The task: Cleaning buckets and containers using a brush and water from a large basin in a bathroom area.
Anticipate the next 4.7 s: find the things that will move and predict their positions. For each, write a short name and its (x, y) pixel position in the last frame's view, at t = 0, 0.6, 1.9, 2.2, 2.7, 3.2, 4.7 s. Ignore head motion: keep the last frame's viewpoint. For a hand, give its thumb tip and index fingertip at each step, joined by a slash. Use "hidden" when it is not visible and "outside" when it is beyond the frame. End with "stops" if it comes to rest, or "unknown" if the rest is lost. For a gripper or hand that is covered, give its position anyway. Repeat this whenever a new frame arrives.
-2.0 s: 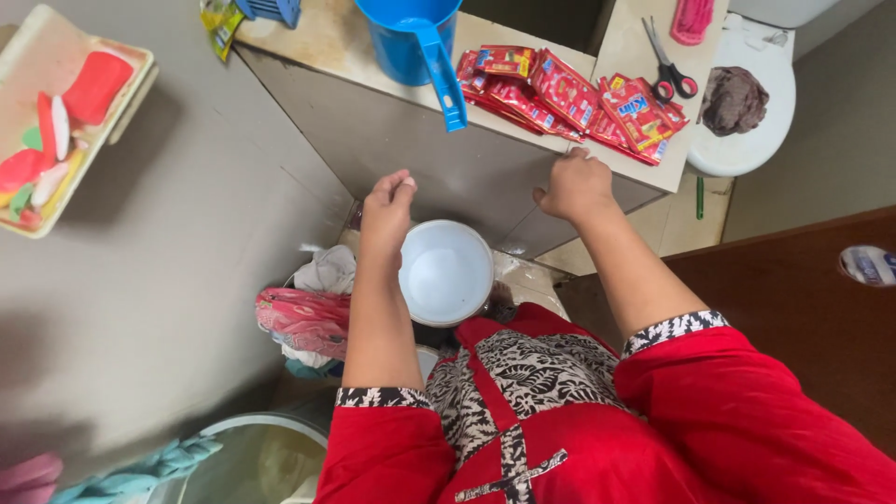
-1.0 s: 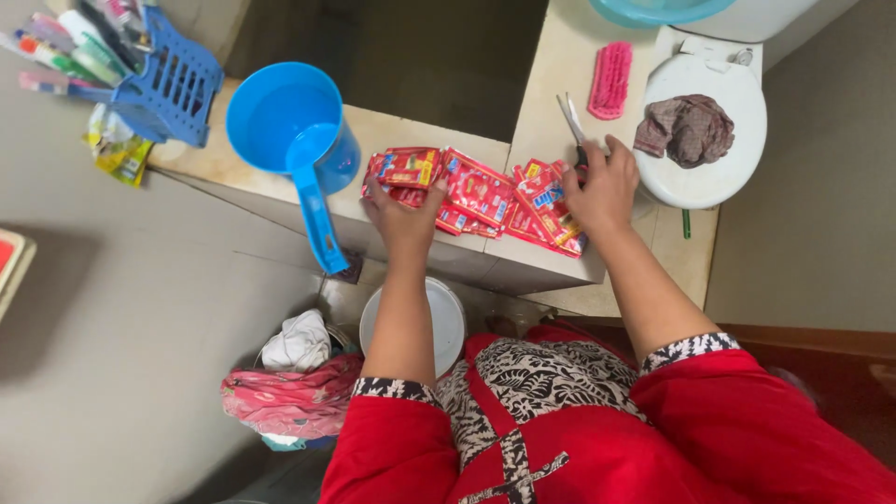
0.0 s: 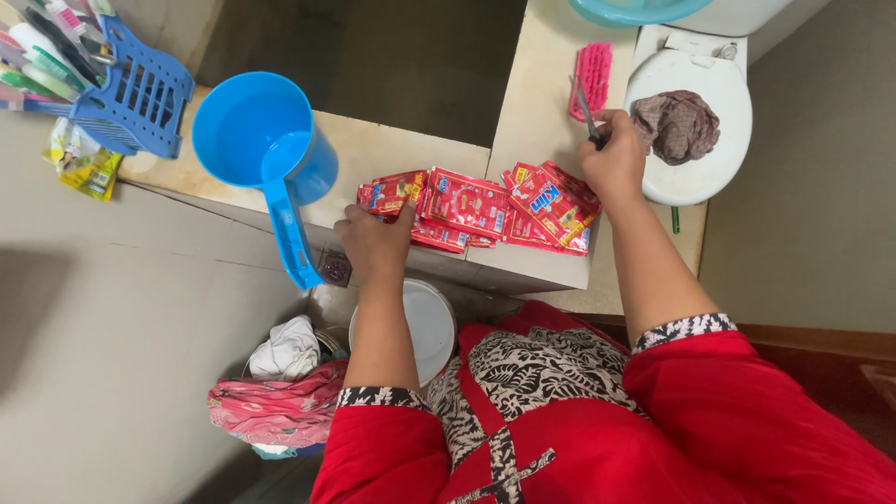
blue plastic water dipper: (265, 146) (265, 146) (265, 146) (265, 146) (265, 146) (265, 146) (289, 145)
strip of red detergent sachets: (473, 209) (483, 210) (506, 185) (515, 172) (534, 164) (547, 169) (546, 222)
scissors with black and red handles: (591, 122) (583, 69) (539, 154) (538, 130) (547, 113) (530, 119) (538, 136)
pink scrub brush: (591, 80) (562, 64) (549, 54) stops
left hand: (412, 207)/(360, 211) (423, 216)/(373, 226) (450, 200)/(420, 196) (472, 198)/(452, 202) (506, 201)/(487, 209) (538, 214)/(499, 225) (358, 209)/(356, 195)
right hand: (589, 143)/(598, 118) (579, 94)/(589, 65) (529, 168)/(544, 140) (528, 140)/(537, 116) (542, 111)/(539, 93) (532, 116)/(528, 91) (312, 166)/(316, 179)

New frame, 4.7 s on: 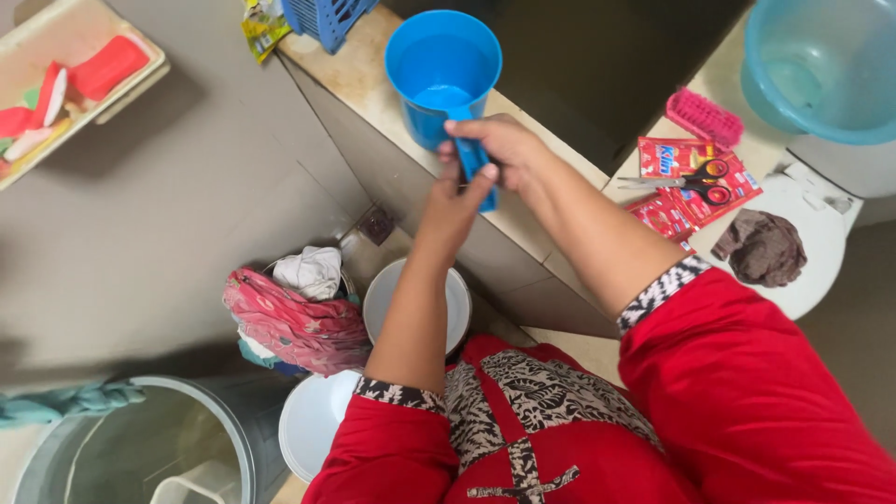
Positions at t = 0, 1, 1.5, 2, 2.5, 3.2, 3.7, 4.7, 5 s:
blue plastic water dipper: (444, 84) (539, 64) (507, 85) (393, 312) (333, 404) (295, 400) (253, 413) (448, 33) (618, 19)
left hand: (480, 165)/(476, 155) (447, 163)/(438, 144) (342, 231)/(346, 211) (324, 333)/(325, 320) (305, 427)/(302, 413) (305, 415)/(304, 407) (295, 417)/(286, 406) (416, 102)/(388, 77) (490, 76)/(470, 56)
right hand: (453, 112)/(446, 126) (548, 87)/(552, 95) (546, 86)/(546, 94) (437, 348)/(446, 352) (387, 434)/(395, 415) (352, 437)/(354, 410) (336, 447)/(316, 423) (474, 96)/(481, 94) (603, 56)/(611, 70)

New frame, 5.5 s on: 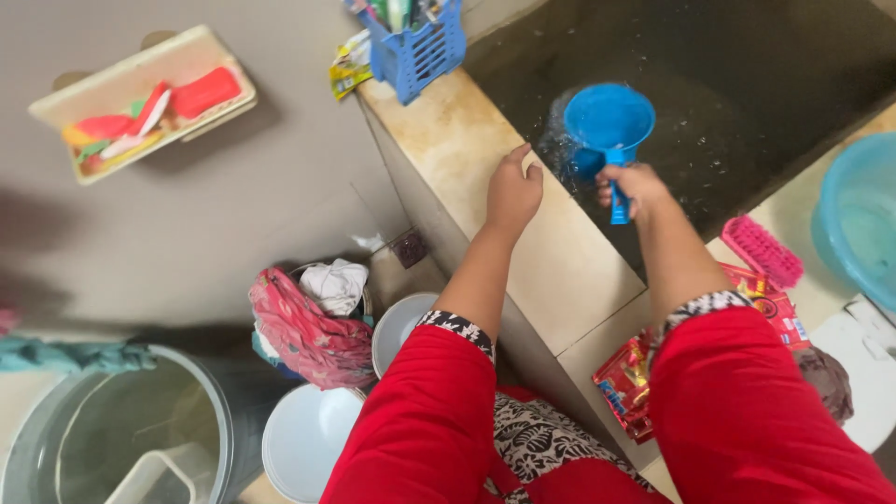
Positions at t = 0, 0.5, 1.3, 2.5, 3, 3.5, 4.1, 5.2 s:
blue plastic water dipper: (606, 133) (464, 146) (329, 431) (260, 378) (581, 109) (625, 183) (536, 127) outside
left hand: (535, 163)/(527, 144) (396, 205)/(378, 182) (345, 455)/(330, 444) (284, 411)/(268, 401) (522, 177)/(519, 148) (551, 181)/(548, 159) (474, 176)/(458, 157) outside
right hand: (598, 177)/(604, 174) (521, 228)/(518, 217) (373, 462)/(374, 440) (347, 438)/(331, 405) (561, 186)/(580, 168) (606, 229)/(625, 215) (567, 217)/(564, 193) (280, 484)/(271, 486)

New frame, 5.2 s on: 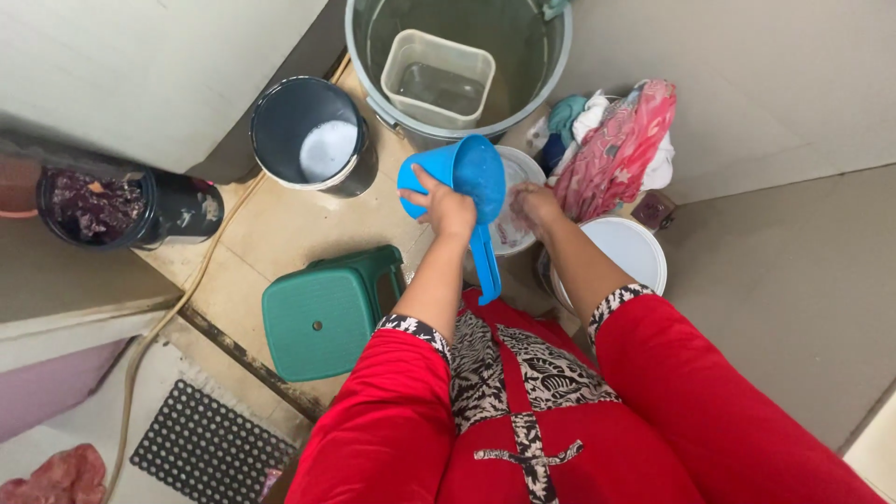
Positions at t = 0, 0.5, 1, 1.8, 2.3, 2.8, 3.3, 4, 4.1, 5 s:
blue plastic water dipper: (455, 182) (437, 144) (453, 109) (491, 107) outside outside outside (744, 217) (672, 216) (624, 172)
left hand: (460, 203)/(407, 167) (451, 175)/(406, 120) (456, 154)/(439, 90) (482, 142)/(440, 93) (850, 208)/(810, 153) outside outside (627, 177)/(635, 154) (572, 183)/(579, 162) (537, 197)/(541, 175)
right hand: (515, 198)/(507, 189) (503, 164)/(493, 179) (492, 154)/(484, 156) (521, 152)/(518, 153) outside/(882, 287) (893, 462)/(893, 472) outside (727, 296)/(726, 290) (668, 285)/(672, 283) (603, 263)/(628, 239)

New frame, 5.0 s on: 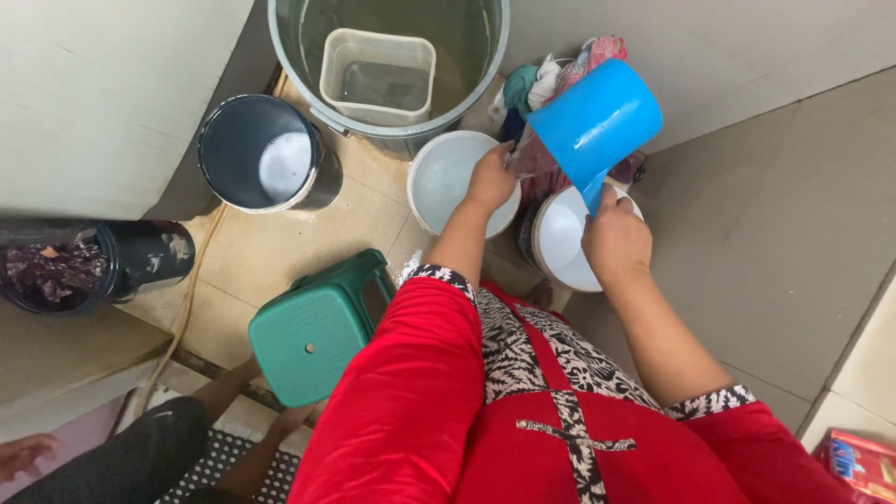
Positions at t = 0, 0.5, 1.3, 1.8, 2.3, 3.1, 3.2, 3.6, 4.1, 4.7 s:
blue plastic water dipper: (595, 123) (680, 95) outside outside outside (573, 177) (579, 176) (592, 148) (575, 91) outside
left hand: (512, 165)/(512, 142) (564, 128)/(560, 100) outside outside (805, 98)/(805, 56) (473, 172)/(468, 153) (470, 171)/(465, 151) (484, 161)/(478, 141) (515, 141)/(506, 117) (836, 130)/(852, 91)
right hand: (589, 221)/(611, 191) (658, 186)/(661, 177) outside outside outside (579, 232)/(590, 217) (582, 232)/(599, 211) (589, 218)/(606, 187) (585, 199)/(597, 149) outside

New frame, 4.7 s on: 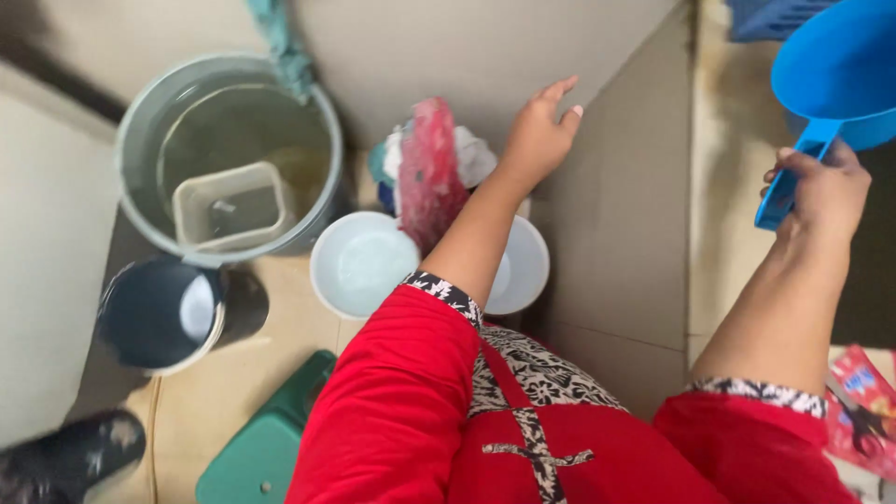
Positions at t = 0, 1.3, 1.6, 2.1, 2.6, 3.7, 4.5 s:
blue plastic water dipper: (837, 78) (746, 89) (521, 164) (458, 208) (408, 175) (800, 235) (840, 70)
left hand: (577, 110)/(573, 77) (520, 140)/(511, 116) (418, 193)/(408, 171) (369, 232)/(363, 217) (370, 227)/(364, 211) (769, 155)/(779, 133) (629, 98)/(627, 68)
right hand: (781, 158)/(797, 144) (819, 159)/(804, 166) (554, 232)/(555, 228) (471, 264)/(485, 233) (447, 261)/(441, 221) (756, 248)/(762, 258) (813, 175)/(815, 179)

